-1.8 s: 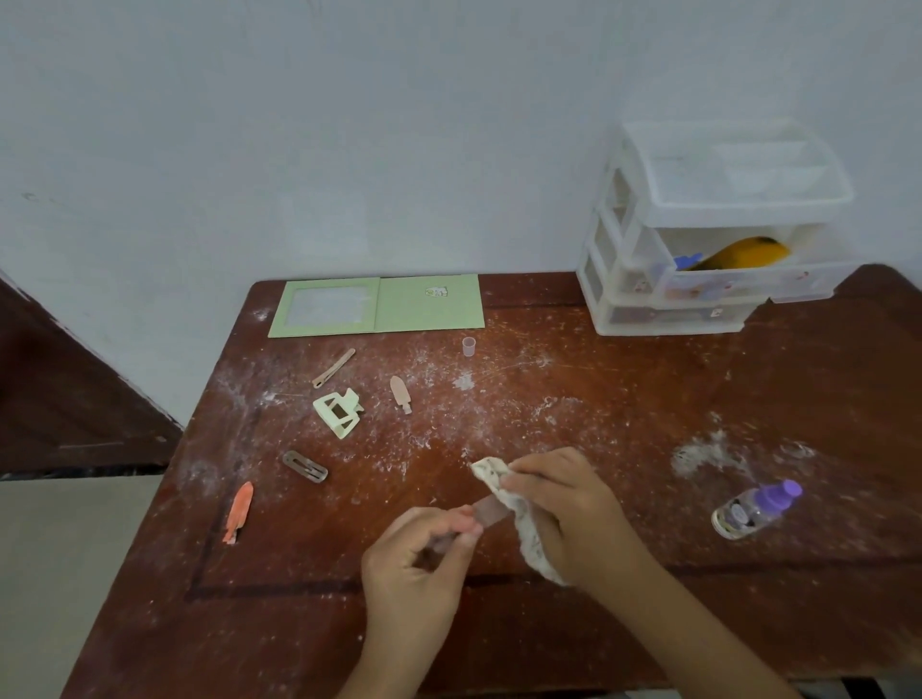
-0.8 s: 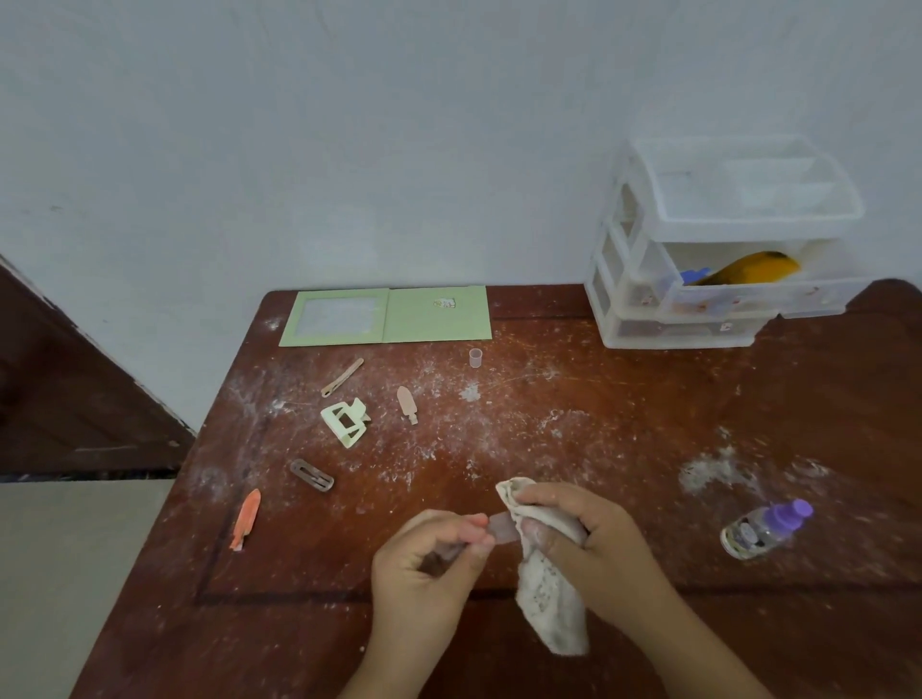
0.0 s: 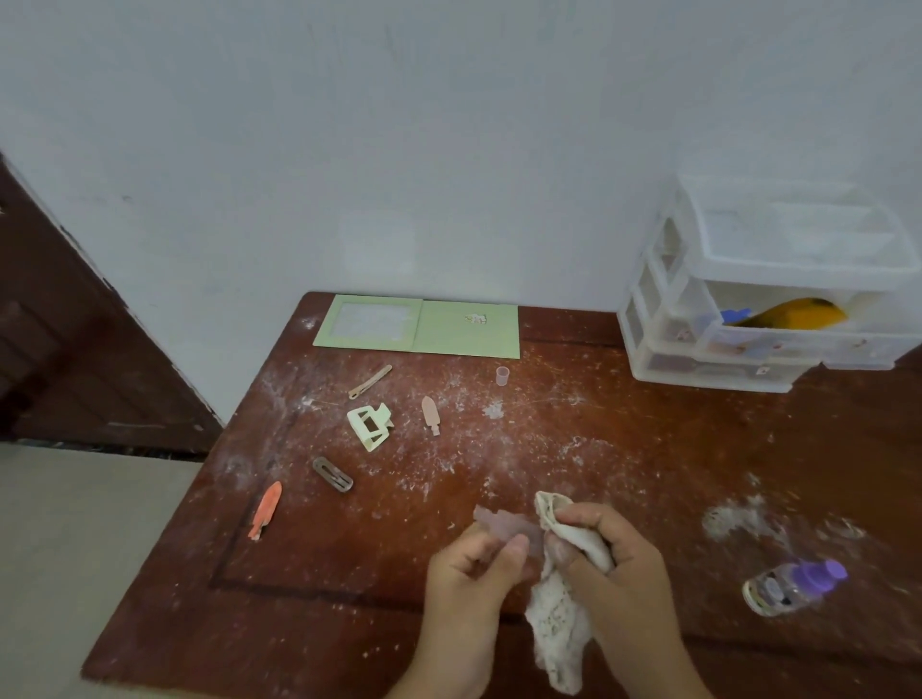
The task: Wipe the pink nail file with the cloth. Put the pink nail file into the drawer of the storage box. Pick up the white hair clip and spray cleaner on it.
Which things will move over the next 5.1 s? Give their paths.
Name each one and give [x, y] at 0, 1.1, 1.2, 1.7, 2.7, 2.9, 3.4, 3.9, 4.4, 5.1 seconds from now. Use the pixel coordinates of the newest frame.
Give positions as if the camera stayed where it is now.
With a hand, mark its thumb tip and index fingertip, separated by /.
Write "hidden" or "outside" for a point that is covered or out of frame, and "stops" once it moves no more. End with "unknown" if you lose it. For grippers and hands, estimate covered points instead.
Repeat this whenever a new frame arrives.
pink nail file: [510, 527] [542, 576] [554, 572] [524, 525] hidden hidden hidden hidden hidden hidden
white cloth: [558, 598] [557, 615] [573, 602] [613, 569] hidden hidden [628, 571] stops
spray bottle with purple top: [789, 588] [789, 588] [789, 588] [789, 588] [789, 588] [789, 588] [789, 588] [739, 542] [505, 481] [509, 491]
white claw hair clip: [370, 425] [370, 425] [370, 425] [370, 425] [370, 425] [370, 425] [370, 425] [370, 425] [370, 425] [387, 454]
left hand: [536, 549]/[548, 543] [550, 582]/[529, 616] [555, 584]/[533, 615] [523, 526]/[546, 530] [814, 307]/[795, 326] [803, 306]/[773, 312] [693, 378]/[694, 340] [509, 548]/[496, 513] [363, 462]/[344, 432] [382, 431]/[369, 439]
right hand: [540, 540]/[544, 530] [557, 524]/[548, 523] [590, 520]/[578, 514] [594, 537]/[595, 517] [847, 335]/[838, 340] [832, 342]/[840, 342] [852, 451]/[864, 419] [711, 549]/[724, 530] [484, 490]/[497, 444] [493, 492]/[505, 426]

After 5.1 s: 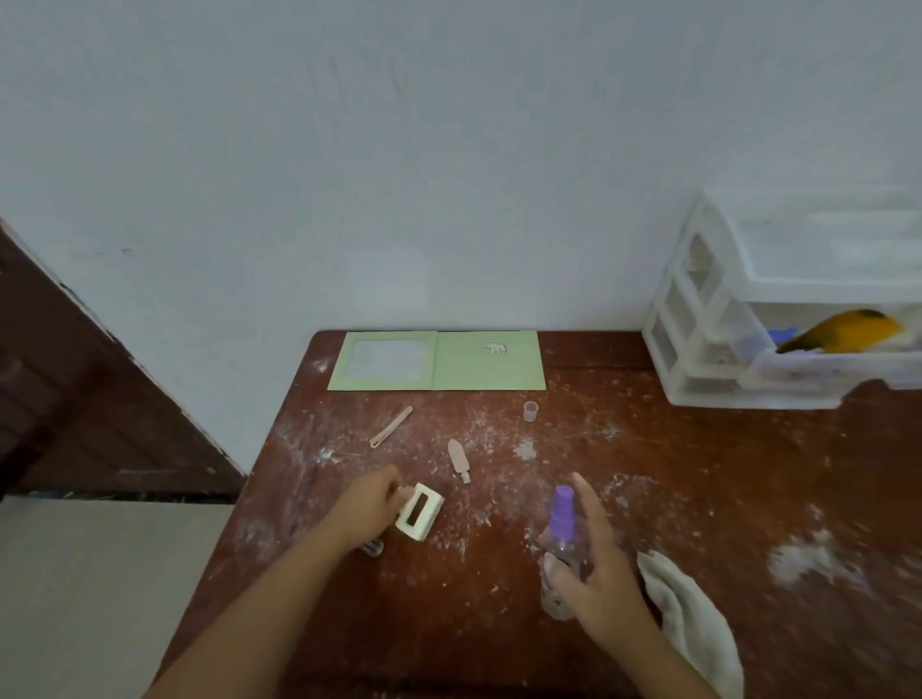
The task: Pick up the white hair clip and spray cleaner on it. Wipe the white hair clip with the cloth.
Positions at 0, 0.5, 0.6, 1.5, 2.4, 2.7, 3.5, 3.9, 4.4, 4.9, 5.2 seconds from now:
white cloth: [696, 628] [696, 628] [696, 628] [696, 628] [696, 628] [696, 628] [696, 628] [658, 591] [565, 613] [607, 629] [672, 630]
spray bottle with purple top: [560, 555] [552, 622] [550, 630] [602, 669] [594, 658] [567, 642] [903, 614] [909, 625] stops
white claw hair clip: [418, 512] [496, 599] [503, 602] [525, 599] [505, 605] [508, 611] [569, 586] [570, 593] [549, 571] [591, 612] [622, 625]
left hand: [410, 486]/[398, 498] [478, 574]/[468, 619] [482, 578]/[474, 626] [510, 607]/[526, 622] [474, 589]/[492, 611] [486, 591]/[489, 616] [551, 583]/[552, 585] [541, 578]/[558, 580] [533, 578]/[550, 566] [564, 612]/[607, 623] [578, 605]/[614, 599]
right hand: [542, 556]/[550, 482] [518, 610]/[496, 544] [526, 613]/[488, 543] [543, 654]/[540, 583] [538, 652]/[530, 559] [530, 630]/[513, 578] [858, 573]/outside [659, 617]/[644, 578] [572, 630]/[533, 598] [629, 619]/[589, 603] [647, 583]/[668, 572]

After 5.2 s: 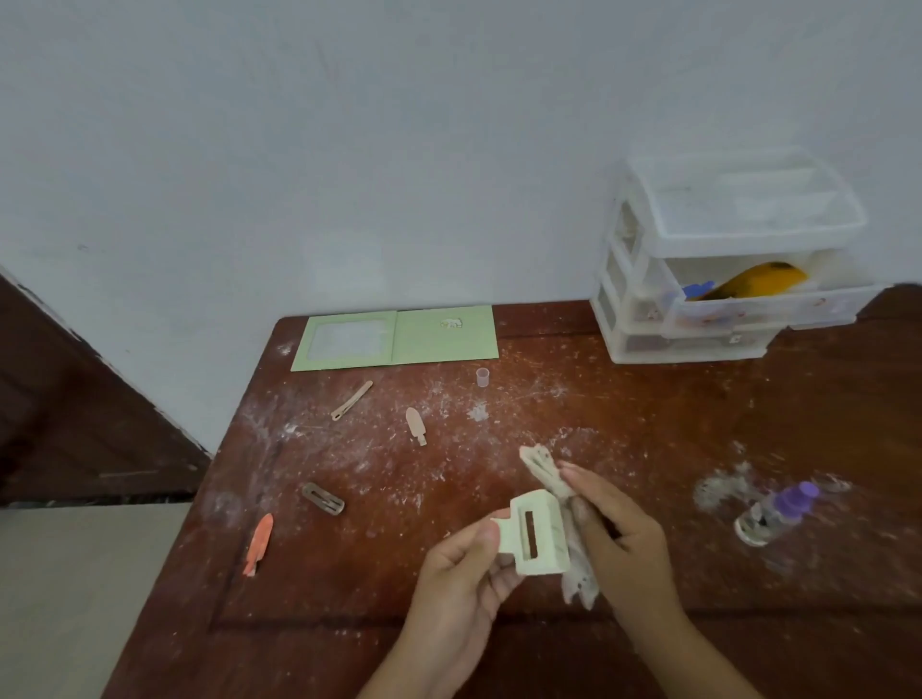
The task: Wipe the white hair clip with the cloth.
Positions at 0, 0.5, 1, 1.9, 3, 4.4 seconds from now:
white cloth: [571, 530] [521, 538] [543, 566] [537, 536] [563, 569] [538, 529]
white claw hair clip: [533, 533] [511, 555] [501, 539] [496, 518] [519, 527] [497, 541]
left hand: [496, 521]/[529, 515] [479, 529]/[512, 519] [473, 510]/[503, 502] [512, 547]/[509, 537] [530, 536]/[533, 510] [529, 536]/[540, 512]
right hand: [559, 500]/[563, 480] [543, 531]/[507, 513] [541, 523]/[513, 494] [535, 498]/[509, 477] [553, 539]/[528, 514] [546, 516]/[495, 498]

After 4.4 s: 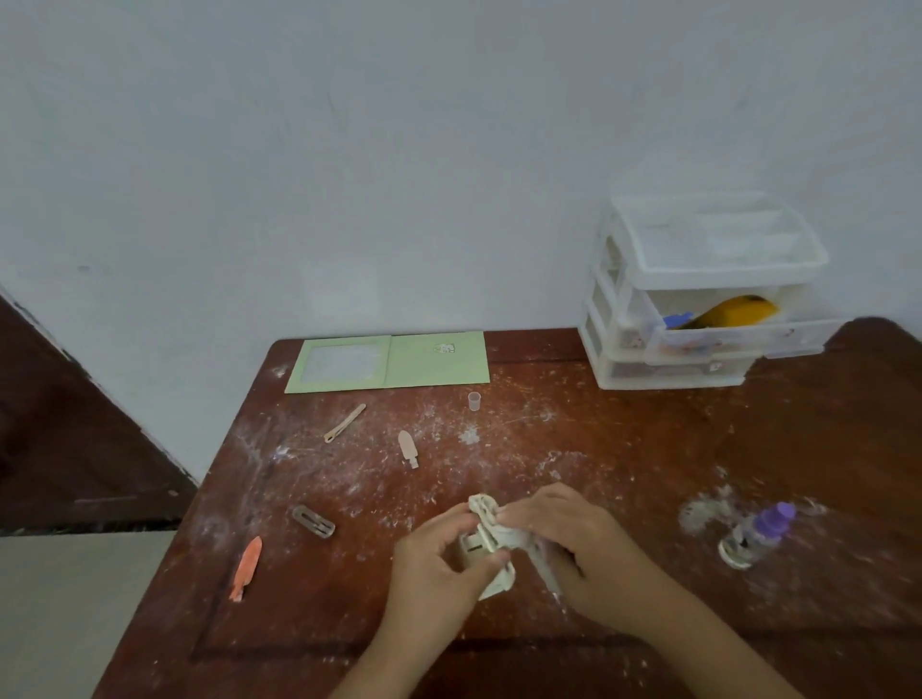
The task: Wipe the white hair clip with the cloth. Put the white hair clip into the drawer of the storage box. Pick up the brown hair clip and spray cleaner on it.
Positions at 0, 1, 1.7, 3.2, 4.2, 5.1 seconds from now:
white cloth: [527, 545] [592, 592] hidden [602, 592] stops
spray bottle with purple top: [755, 536] [755, 536] [755, 536] [755, 536] [464, 513] [458, 560]
white claw hair clip: [488, 556] [472, 551] [627, 389] [777, 322] stops
brown hair clip: [313, 520] [313, 520] [313, 520] [313, 520] [313, 520] [292, 513]
left hand: [519, 553]/[529, 528] [477, 543]/[477, 528] [629, 363]/[628, 373] [637, 409]/[620, 411] [329, 530]/[311, 516] [304, 527]/[292, 530]
right hand: [535, 533]/[486, 516] [594, 568]/[556, 556] [777, 351]/[776, 337] [790, 487]/[821, 428] [431, 514]/[442, 488] [427, 565]/[428, 499]

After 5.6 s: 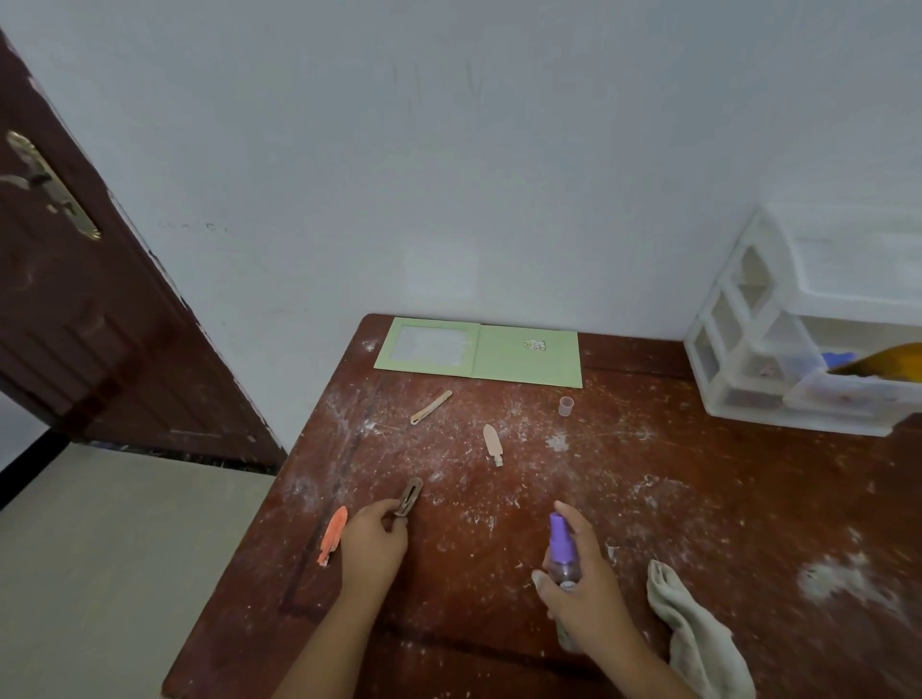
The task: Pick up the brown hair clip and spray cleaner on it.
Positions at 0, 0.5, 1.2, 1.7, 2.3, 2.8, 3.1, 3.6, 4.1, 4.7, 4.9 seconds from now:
spray bottle with purple top: [566, 579] [521, 599] [529, 654] [538, 650] [574, 622] [575, 645] [565, 652] [578, 658] [591, 655] [755, 595] [856, 616]
brown hair clip: [408, 499] [421, 527] [491, 609] [491, 620] [508, 601] [508, 604] [517, 612] [523, 616] [517, 600] [517, 642] [527, 625]
left hand: [396, 516]/[397, 499] [415, 543]/[404, 518] [473, 615]/[473, 584] [499, 628]/[503, 606] [492, 616]/[494, 588] [506, 633]/[512, 637] [515, 642]/[514, 624] [521, 646]/[520, 627] [517, 632]/[510, 606] [492, 627]/[499, 617] [512, 627]/[521, 618]
right hand: [528, 574]/[538, 509] [486, 590]/[472, 515] [510, 641]/[484, 570] [517, 633]/[493, 563] [546, 605]/[535, 538] [533, 630]/[525, 556] [543, 635]/[521, 570] [548, 641]/[524, 575] [547, 635]/[539, 582] [703, 566]/[763, 512] [808, 592]/[883, 561]

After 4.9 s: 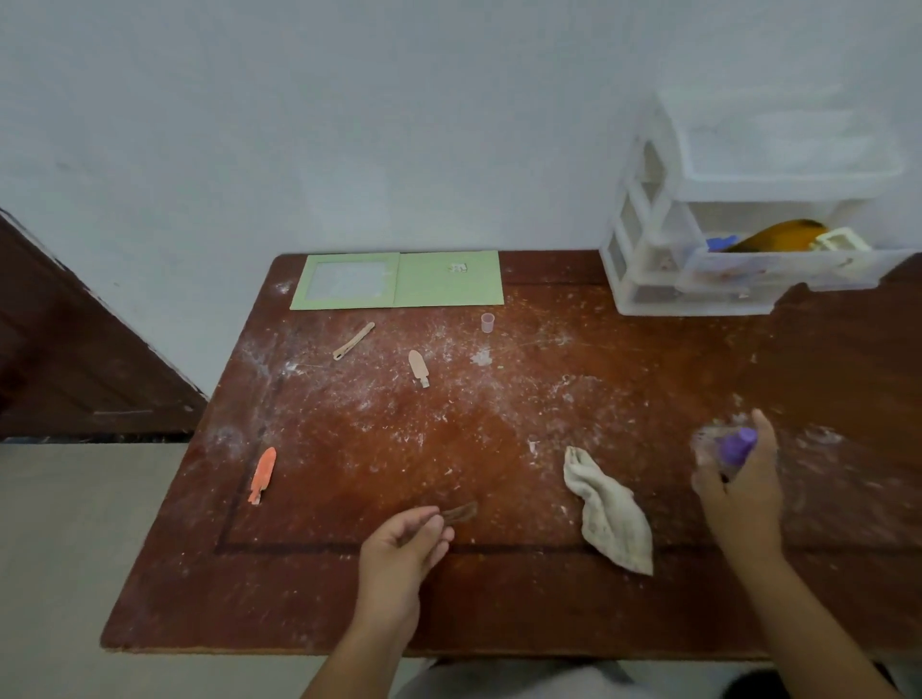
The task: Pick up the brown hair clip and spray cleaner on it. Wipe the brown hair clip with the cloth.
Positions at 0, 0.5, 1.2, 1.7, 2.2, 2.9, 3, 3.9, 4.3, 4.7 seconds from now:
white cloth: [611, 513] [597, 506] [515, 480] [554, 508] [545, 537] [550, 513] [550, 510] [584, 536] [586, 519] [529, 507]
spray bottle with purple top: [726, 458] [744, 478] stops
brown hair clip: [451, 517] [464, 496] [481, 492] [486, 489] [504, 469] hidden hidden [509, 522] [513, 493] [499, 495]
left hand: [437, 521]/[443, 511] [459, 510]/[452, 488] [468, 500]/[474, 491] [463, 498]/[467, 492] [511, 483]/[544, 489] [505, 516]/[528, 518] [505, 516]/[527, 518] [522, 527]/[545, 505] [491, 499]/[497, 474] [492, 492]/[505, 480]
right hand: [689, 446]/[749, 411] [587, 484]/[610, 453] [522, 503]/[499, 469] [542, 464]/[518, 451] [528, 483]/[525, 469] unknown

